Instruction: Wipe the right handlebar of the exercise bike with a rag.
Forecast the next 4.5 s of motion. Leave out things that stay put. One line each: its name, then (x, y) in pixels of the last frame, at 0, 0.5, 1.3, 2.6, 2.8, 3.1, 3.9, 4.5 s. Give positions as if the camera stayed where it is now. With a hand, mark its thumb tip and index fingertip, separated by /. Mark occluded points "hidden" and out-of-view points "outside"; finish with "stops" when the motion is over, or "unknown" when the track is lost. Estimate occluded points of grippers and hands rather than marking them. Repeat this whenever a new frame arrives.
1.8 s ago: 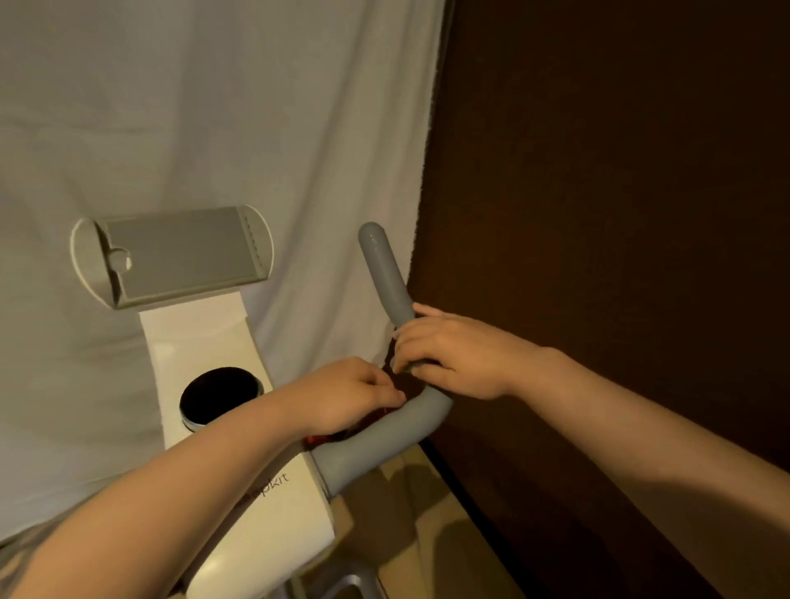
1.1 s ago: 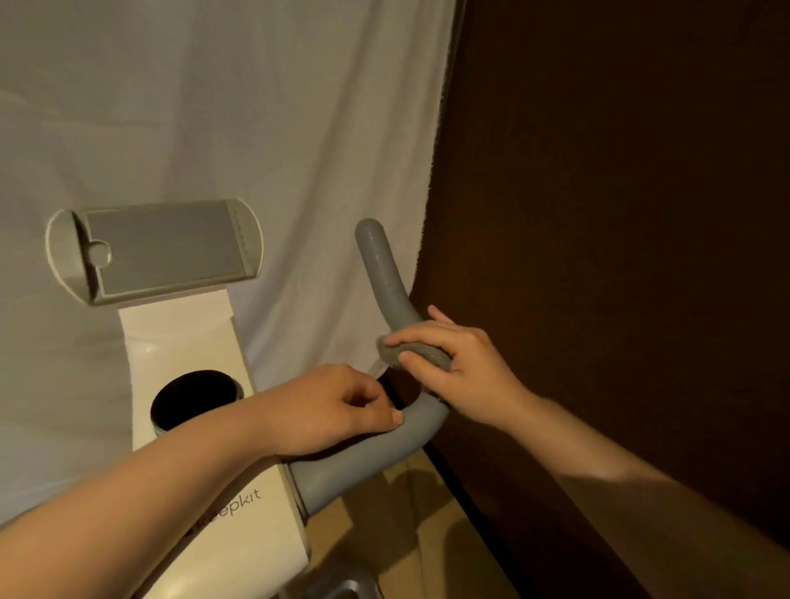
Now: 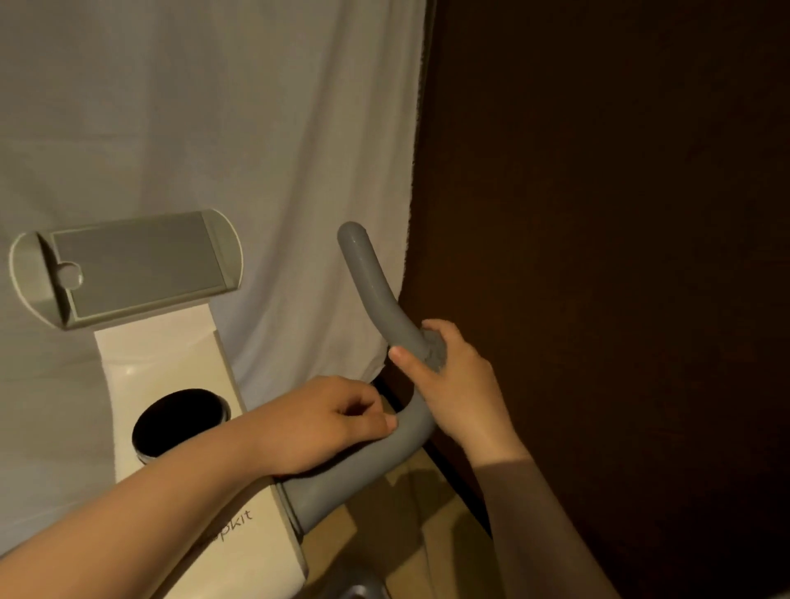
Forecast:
small grey rag: (433, 350) (449, 368) (388, 326) (367, 254) (362, 237) (361, 235) (346, 237) (380, 262)
left hand: (403, 416)/(376, 437) (407, 417)/(382, 433) (347, 345)/(353, 354) (302, 369)/(295, 391) (305, 368)/(296, 388) (297, 352)/(306, 368) (298, 355)/(302, 372) (297, 362)/(304, 378)
right hand: (386, 347)/(415, 320) (405, 338)/(427, 339) (357, 332)/(385, 274) (339, 253)/(371, 235) (340, 231)/(369, 216) (339, 230)/(360, 215) (331, 246)/(349, 205) (342, 258)/(365, 248)

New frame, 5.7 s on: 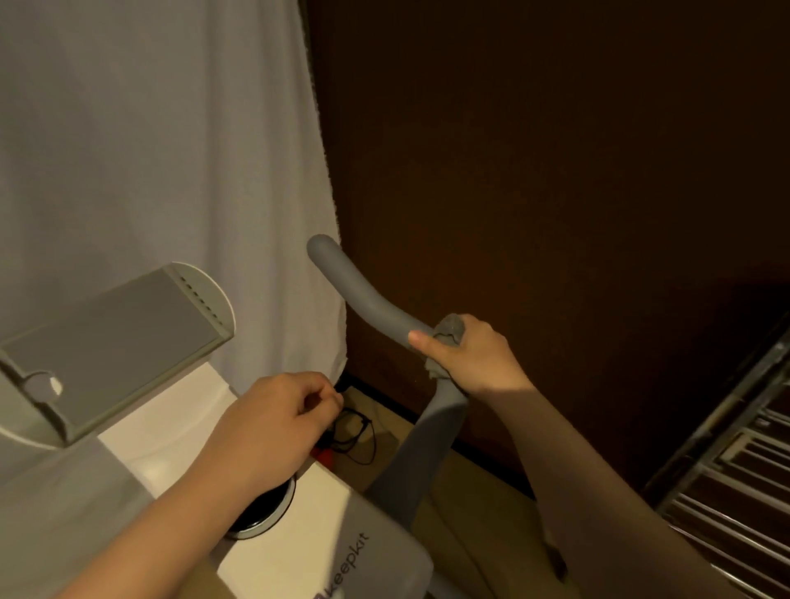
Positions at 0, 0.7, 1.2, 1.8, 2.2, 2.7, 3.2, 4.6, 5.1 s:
small grey rag: (446, 338) (349, 272) (374, 284) (339, 303) (337, 300) (336, 301) (326, 300) (309, 280) (323, 297)
left hand: (337, 398)/(348, 415) (330, 392)/(340, 406) (335, 389)/(341, 406) (328, 384)/(332, 401) stops
right hand: (410, 331)/(435, 330) (318, 280)/(351, 248) (346, 285)/(374, 261) (325, 329)/(332, 310) (340, 310)/(320, 303) (339, 307)/(323, 303) (311, 331)/(327, 307) (311, 298)/(308, 293) (318, 326)/(325, 315)

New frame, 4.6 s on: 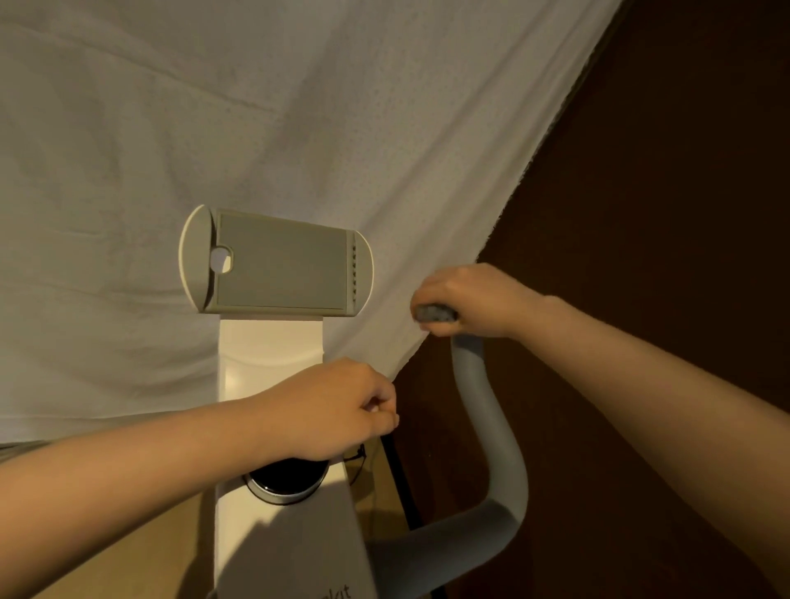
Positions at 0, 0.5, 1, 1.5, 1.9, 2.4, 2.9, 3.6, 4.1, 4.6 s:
small grey rag: (436, 314) (438, 335) (450, 386) (476, 464) (463, 497) (481, 524) (546, 518) (543, 512) (547, 465) (533, 521)
left hand: (400, 414)/(388, 430) (400, 413)/(391, 430) (398, 415)/(390, 430) (402, 419)/(400, 439) (410, 435)/(412, 452) (394, 497)/(397, 507) (463, 517)/(445, 532) (465, 512)/(455, 526) (461, 507)/(427, 530) (468, 509)/(421, 529)
right hand: (427, 329)/(426, 322) (416, 356)/(427, 351) (434, 401)/(430, 393) (443, 476)/(441, 466) (424, 478)/(425, 477) (454, 493)/(455, 482) (529, 494)/(560, 479) (535, 493)/(558, 491) (546, 435)/(558, 438) (528, 488)/(541, 498)

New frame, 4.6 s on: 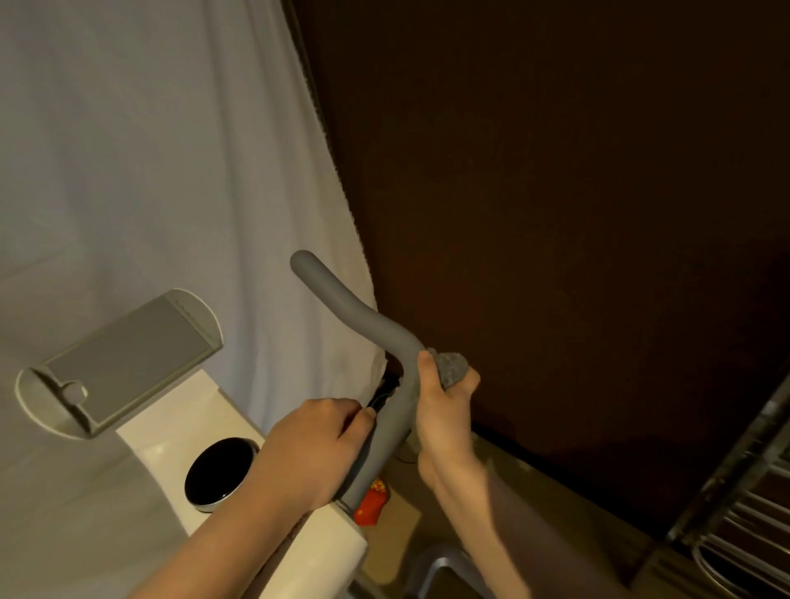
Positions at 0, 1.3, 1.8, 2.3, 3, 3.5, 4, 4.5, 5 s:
small grey rag: (449, 368) (380, 396) (381, 404) (367, 411) (371, 405) (358, 438) (338, 465) (359, 427) (353, 444)
left hand: (375, 400)/(364, 438) (338, 401)/(351, 408) (292, 459)/(321, 458) (297, 453)/(313, 463) (298, 452)/(312, 464) (296, 451)/(313, 462) (298, 451)/(310, 465) (296, 449)/(311, 461) (296, 463)/(315, 469)
right hand: (426, 352)/(449, 349) (363, 403)/(357, 364) (366, 412)/(357, 394) (344, 406)/(349, 413) (351, 406)/(354, 403) (335, 441)/(333, 434) (330, 471)/(311, 455) (344, 432)/(339, 408) (328, 446)/(324, 444)

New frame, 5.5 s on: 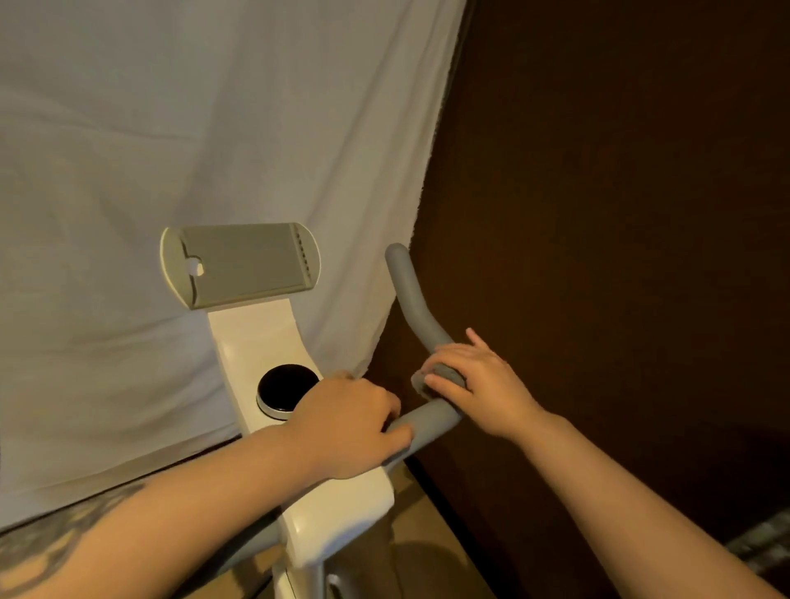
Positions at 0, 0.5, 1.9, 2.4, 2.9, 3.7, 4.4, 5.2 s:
small grey rag: (439, 379) (426, 393) (482, 359) (469, 351) (469, 372) (477, 405) (458, 366) (461, 404)
left hand: (417, 416)/(385, 425) (389, 407)/(370, 427) (439, 413)/(448, 392) stops
right hand: (424, 376)/(417, 373) (418, 379)/(411, 375) (485, 357)/(496, 347) (470, 350)/(475, 334) (461, 377)/(470, 349) (481, 400)/(488, 381) (476, 360)/(472, 338) (478, 378)/(479, 359)

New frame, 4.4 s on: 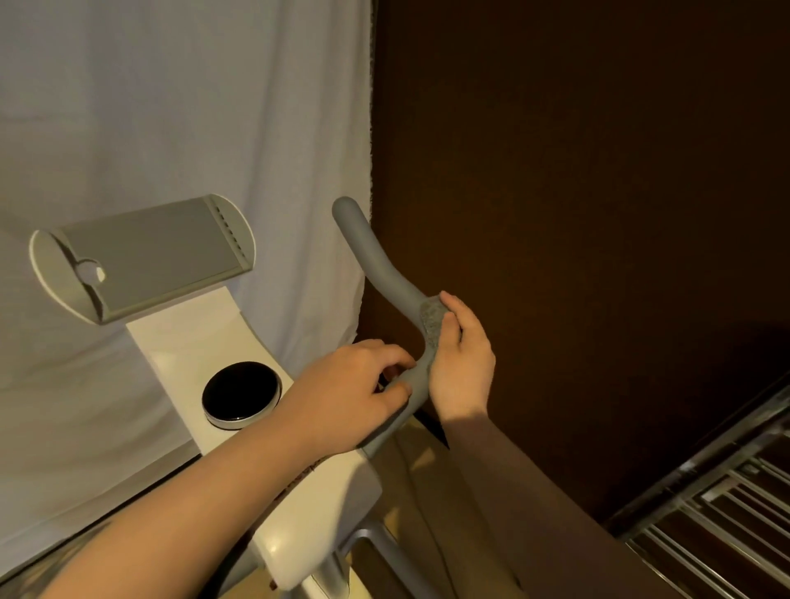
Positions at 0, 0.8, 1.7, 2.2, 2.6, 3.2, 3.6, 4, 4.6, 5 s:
small grey rag: (433, 322) (445, 362) (359, 398) (400, 397) (359, 403) (435, 318) (445, 295) (441, 356) (432, 291) (381, 266)
left hand: (415, 378)/(424, 358) (416, 377)/(424, 359) (335, 397)/(333, 419) (332, 401)/(336, 419) (329, 396)/(331, 419) (392, 359)/(408, 359) (399, 353)/(412, 359) (392, 347)/(408, 359) (418, 362)/(422, 365) (427, 373)/(421, 367)
right hand: (451, 313)/(444, 289) (457, 331)/(456, 310) (359, 387)/(342, 385) (398, 366)/(372, 358) (366, 404)/(341, 395) (442, 306)/(437, 289) (446, 289)/(443, 273) (443, 311)/(426, 319) (435, 281)/(427, 268) (385, 270)/(368, 241)

